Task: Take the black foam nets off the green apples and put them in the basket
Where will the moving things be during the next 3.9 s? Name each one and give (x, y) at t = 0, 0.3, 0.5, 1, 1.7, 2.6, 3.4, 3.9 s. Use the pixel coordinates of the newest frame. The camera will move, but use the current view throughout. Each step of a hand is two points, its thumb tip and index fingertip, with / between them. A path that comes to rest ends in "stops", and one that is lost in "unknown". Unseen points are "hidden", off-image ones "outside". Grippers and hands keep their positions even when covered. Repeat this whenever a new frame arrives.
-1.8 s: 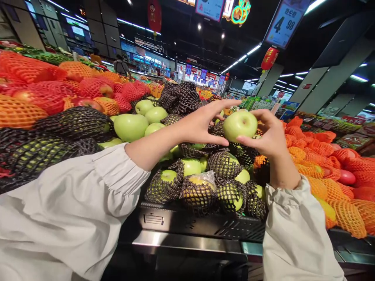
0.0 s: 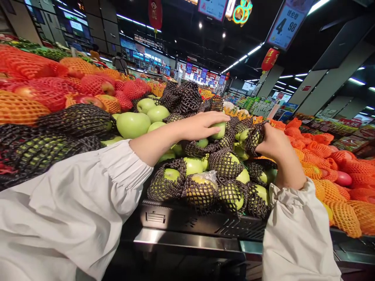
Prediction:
green apple: (247, 138) (240, 132) (234, 126) (241, 122) (237, 120) (238, 129) (244, 131) (256, 139)
black foam net: (255, 138) (251, 131) (248, 125) (228, 120) (235, 106) (242, 113) (250, 117) (248, 139)
left hand: (220, 130)/(232, 122) (234, 132)/(238, 113) (242, 145)/(242, 115) (223, 112)/(225, 106) (240, 139)/(239, 97) (236, 153)/(253, 94) (239, 129)/(252, 114) (225, 138)/(228, 131)

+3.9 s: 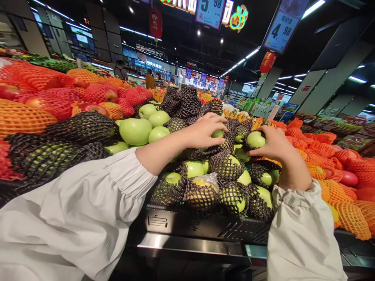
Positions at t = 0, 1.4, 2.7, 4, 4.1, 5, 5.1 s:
green apple: (217, 133) (217, 133) (217, 133) (215, 128) (215, 128) (229, 126) (229, 127)
black foam net: (189, 101) (192, 96) (188, 86) (250, 126) (247, 125) (258, 126) (250, 127)
left hand: (224, 140)/(227, 133) (196, 99)/(202, 87) (196, 94)/(191, 101) (215, 141)/(223, 121) (215, 141)/(221, 121) (221, 139)/(239, 114) (221, 139)/(240, 115)
right hand: (246, 151)/(253, 132) (241, 150)/(242, 143) (232, 138)/(232, 136) (261, 115)/(246, 113) (268, 114)/(248, 111) (247, 123)/(245, 113) (235, 134)/(241, 111)

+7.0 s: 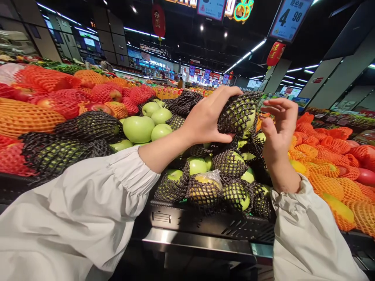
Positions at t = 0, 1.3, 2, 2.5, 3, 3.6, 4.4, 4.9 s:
green apple: (241, 115) (247, 147) (248, 150) stops
black foam net: (237, 115) (252, 139) (250, 140) stops
green apple in black net: (230, 165) (234, 167) (235, 136) (230, 140) (231, 164) (229, 165) (234, 163) (231, 162)
green apple: (248, 176) (248, 176) (248, 176) (239, 173) (247, 176) (253, 168) (263, 118) (271, 114)
left hand: (231, 135)/(246, 96) (235, 181)/(247, 162) (231, 146)/(243, 121) (225, 151)/(238, 131) (224, 177)/(241, 163) (221, 177)/(240, 160) (233, 173)/(243, 150) (215, 107)/(216, 108)
right hand: (261, 121)/(265, 101) (243, 164)/(240, 132) (240, 160)/(235, 137) (238, 171)/(246, 170) (239, 177)/(246, 166) (254, 164)/(274, 165) (274, 112)/(254, 126) (285, 113)/(254, 115)

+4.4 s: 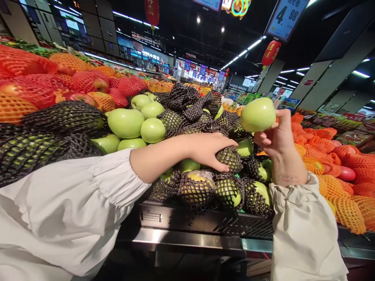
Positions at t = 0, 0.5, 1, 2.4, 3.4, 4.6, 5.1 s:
green apple: (258, 115) (265, 111) (264, 117) (253, 125) (269, 113) (247, 129) (230, 145)
black foam net: hidden (201, 118) (203, 120) (237, 89) (252, 97) (230, 104) (236, 114)
left hand: (227, 170)/(237, 147) (210, 102)/(211, 103) (202, 126)/(205, 116) (229, 114)/(242, 96) (204, 34)/(226, 118) (221, 106)/(224, 105) (236, 122)/(228, 125)
right hand: (269, 109)/(249, 124) (279, 111)/(249, 112) (267, 106)/(259, 104) (248, 142)/(248, 109) (261, 117)/(258, 109) (243, 148)/(237, 113) (224, 167)/(223, 136)

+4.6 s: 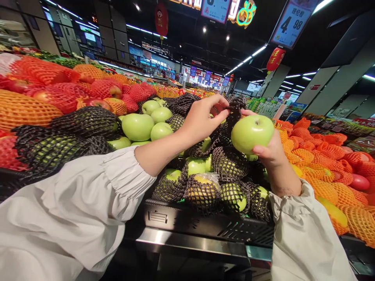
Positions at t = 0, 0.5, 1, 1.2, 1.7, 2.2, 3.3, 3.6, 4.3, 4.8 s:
green apple: (253, 134) (236, 149) (242, 140) (251, 133) (250, 133) (241, 130) (240, 134) (248, 136) (257, 127) (279, 132)
black foam net: (236, 111) (242, 120) (245, 115) (241, 112) (251, 120) (248, 115) (251, 132) (256, 134) (257, 124) (275, 134)
left hand: (227, 112)/(229, 111) (241, 127)/(233, 130) (236, 117)/(236, 121) (234, 118)/(232, 122) (250, 130)/(248, 134) (236, 136)/(248, 119) (239, 140)/(255, 120) (239, 125)/(249, 124) (234, 142)/(238, 143) (231, 182)/(235, 155)
right hand: (249, 153)/(242, 119) (229, 171)/(229, 141) (238, 155)/(236, 132) (252, 142)/(244, 125) (232, 144)/(245, 125) (245, 127)/(241, 125) (251, 131)/(239, 123) (241, 134)/(236, 122) (252, 129)/(246, 116) (266, 139)/(269, 121)

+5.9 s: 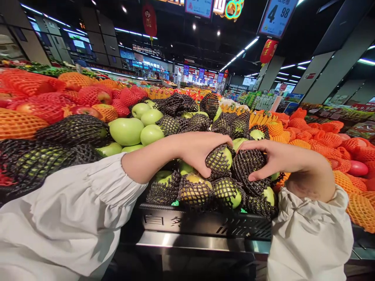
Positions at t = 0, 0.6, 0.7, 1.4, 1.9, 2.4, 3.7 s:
green apple: (257, 136) (257, 136) (257, 136) (276, 118) (271, 122) (256, 138) hidden
black foam net: (260, 132) (260, 132) (260, 132) (261, 128) (259, 129) (248, 135) hidden
green apple in black net: (219, 160) (220, 137) (220, 137) (218, 143) stops
green apple: (251, 167) (242, 160) (242, 160) (242, 163) stops
black foam net: (250, 169) (243, 162) stops
left hand: (208, 171)/(232, 149) (212, 151)/(230, 126) (212, 152)/(231, 126) (203, 156)/(214, 131) (203, 155)/(211, 129) (189, 98)/(191, 104) (189, 106)/(194, 104)
right hand: (246, 179)/(233, 154) (233, 170)/(230, 154) (234, 163)/(232, 149) (255, 121)/(284, 112) (253, 123)/(278, 113) (229, 128)/(239, 116) (217, 104)/(223, 105)

